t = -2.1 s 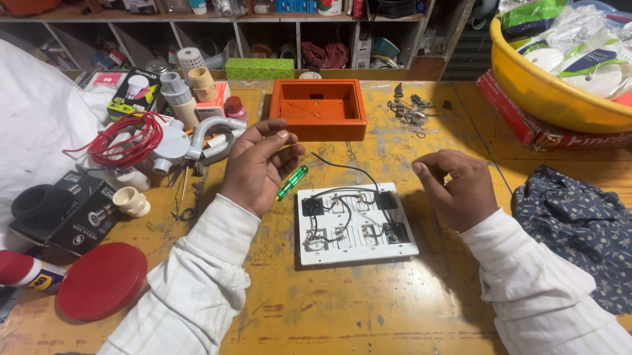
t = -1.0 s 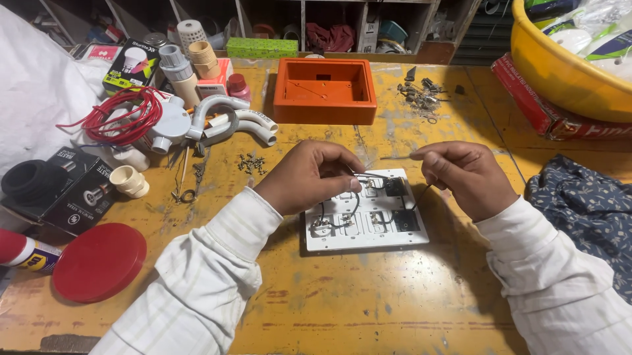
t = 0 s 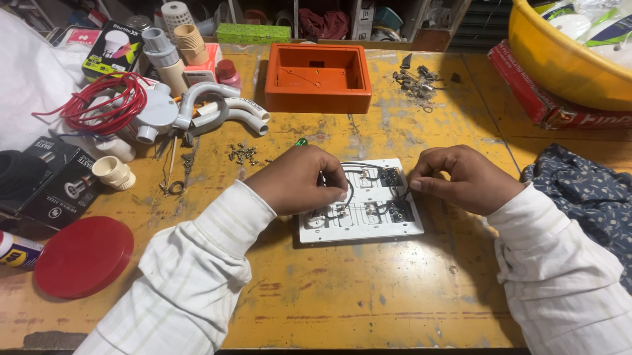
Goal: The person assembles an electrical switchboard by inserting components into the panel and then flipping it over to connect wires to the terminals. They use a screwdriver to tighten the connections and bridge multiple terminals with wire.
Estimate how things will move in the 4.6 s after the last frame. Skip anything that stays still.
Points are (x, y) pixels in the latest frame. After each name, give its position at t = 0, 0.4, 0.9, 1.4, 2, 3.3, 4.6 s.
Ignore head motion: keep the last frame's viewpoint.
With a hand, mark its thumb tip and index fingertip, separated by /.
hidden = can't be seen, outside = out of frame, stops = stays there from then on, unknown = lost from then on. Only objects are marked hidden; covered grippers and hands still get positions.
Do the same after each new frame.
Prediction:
left hand: (341, 197)/(338, 192) (344, 204)/(341, 200) (345, 205)/(342, 200) (347, 204)/(345, 199) (348, 205)/(342, 201) (336, 207)/(328, 206) (333, 208)/(327, 207)

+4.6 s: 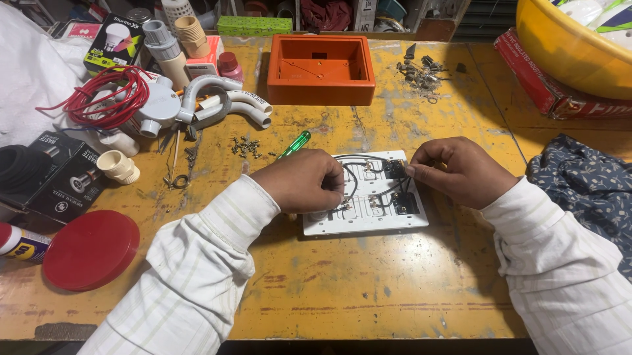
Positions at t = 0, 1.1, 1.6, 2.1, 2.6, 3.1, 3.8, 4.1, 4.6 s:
black wire lead: (409, 177) (422, 171) (423, 174) (432, 182) (436, 182) (443, 176) (415, 180) (427, 176) (429, 179)
left hand: (337, 201)/(331, 200) (342, 172)/(336, 173) (357, 160)/(353, 153) (372, 199)/(369, 197) (364, 177)/(365, 173) (347, 183)/(344, 168) (362, 195)/(361, 189) (365, 200)/(366, 196) (364, 194)/(368, 196)
right hand: (412, 173)/(409, 174) (417, 153)/(417, 129) (413, 147)/(409, 143) (424, 133)/(413, 135) (421, 137)/(414, 139) (438, 127)/(432, 131) (409, 170)/(402, 163) (417, 156)/(414, 136) (419, 154)/(411, 146)

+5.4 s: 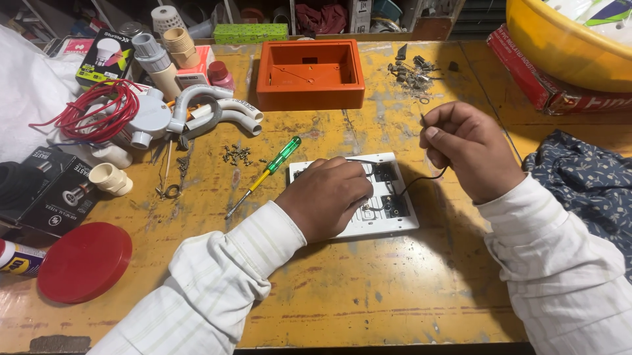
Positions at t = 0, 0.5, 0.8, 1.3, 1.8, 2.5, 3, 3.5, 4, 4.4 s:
white switchboard panel: (353, 195) (353, 195) (353, 195) (353, 195) (351, 196) (356, 187) (356, 176) (358, 193) (361, 197) (361, 197)
black wire lead: (438, 177) (441, 180) (446, 185) (430, 191) (430, 191) (430, 191) (430, 191) (430, 191) (447, 190) (421, 189)
left hand: (362, 201)/(363, 199) (336, 161)/(344, 153) (326, 155)/(323, 148) (308, 155)/(298, 148) (302, 159)/(298, 158) (304, 153)/(305, 149) (304, 135)/(299, 122) (314, 158)/(303, 153) (350, 185)/(346, 180) (358, 194)/(355, 191)
right hand: (432, 132)/(429, 125) (428, 157)/(417, 152) (423, 154)/(415, 147) (405, 167)/(407, 157) (403, 174)/(396, 156) (406, 163)/(400, 162) (411, 153)/(408, 156) (402, 167)/(402, 165) (419, 151)/(419, 156) (426, 196)/(413, 189)

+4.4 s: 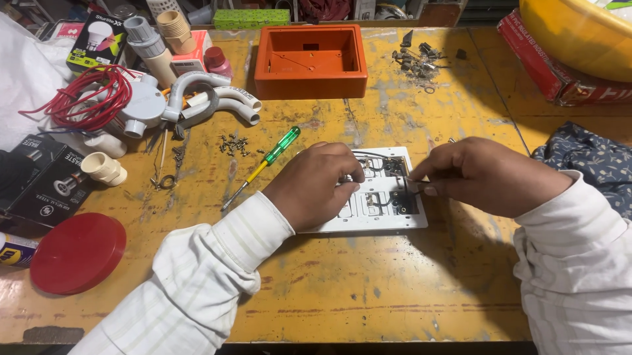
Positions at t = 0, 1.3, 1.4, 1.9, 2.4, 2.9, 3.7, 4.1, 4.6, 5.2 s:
black wire lead: (420, 182) (431, 186) (431, 186) (426, 186) (425, 186) (425, 185) (430, 187) (432, 186) (436, 187) (453, 187)
left hand: (355, 187)/(353, 184) (371, 196)/(366, 192) (371, 196)/(366, 192) (370, 195)/(366, 191) (367, 195)/(365, 191) (365, 197)/(365, 194) (362, 200)/(370, 193) (362, 198)/(369, 193) (364, 198)/(368, 195) (371, 198)/(367, 194)
right hand: (426, 190)/(413, 182) (427, 187)/(423, 181) (425, 187)/(421, 181) (420, 187)/(412, 181) (423, 187)/(415, 179) (424, 165)/(421, 164) (423, 170)/(422, 170) (422, 170)/(422, 170) (423, 169)/(424, 168) (436, 174)/(434, 169)

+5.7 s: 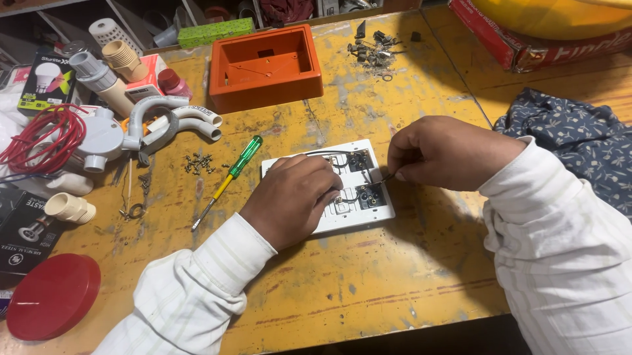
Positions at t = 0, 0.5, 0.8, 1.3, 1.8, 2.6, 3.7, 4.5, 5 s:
black wire lead: (390, 177) (387, 177) (386, 177) (385, 178) (378, 179) (376, 177) (367, 184) (360, 187) (361, 189)
left hand: (336, 195)/(332, 191) (335, 194)/(332, 191) (335, 194)/(332, 191) (337, 194)/(332, 192) (335, 195)/(334, 191) (334, 195)/(335, 192) (333, 197)/(332, 193) (317, 199)/(314, 195) (299, 199)/(299, 193)
right hand: (396, 178)/(392, 172) (392, 177)/(388, 171) (390, 177)/(384, 172) (390, 178)/(382, 172) (382, 178)/(376, 169) (381, 176)/(377, 169) (377, 182)/(372, 175) (370, 186)/(366, 177) (369, 189)/(367, 181)

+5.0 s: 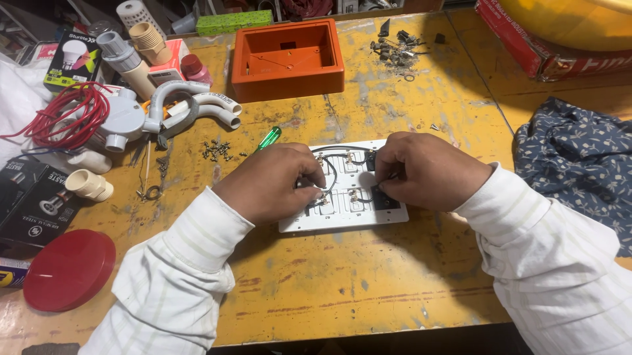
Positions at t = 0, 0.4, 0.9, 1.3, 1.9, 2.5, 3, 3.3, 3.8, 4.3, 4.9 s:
black wire lead: (378, 185) (378, 185) (378, 186) (379, 182) (373, 187) (387, 164) (399, 144) (404, 142) (409, 143) (406, 143) (404, 145)
left hand: (316, 192)/(316, 186) (320, 193)/(320, 189) (318, 187)/(320, 181) (337, 197)/(334, 190) (337, 193)/(332, 189) (320, 230)/(320, 152) (321, 234)/(324, 152) (318, 228)/(318, 174) (322, 225)/(317, 186) (318, 229)/(324, 181) (319, 226)/(319, 180)
right hand: (387, 186)/(384, 179) (386, 186)/(380, 177) (387, 187)/(379, 181) (390, 180)/(379, 168) (376, 180)/(372, 170) (348, 199)/(340, 196) (341, 197)/(338, 186) (343, 194)/(343, 186) (346, 200)/(339, 189) stops

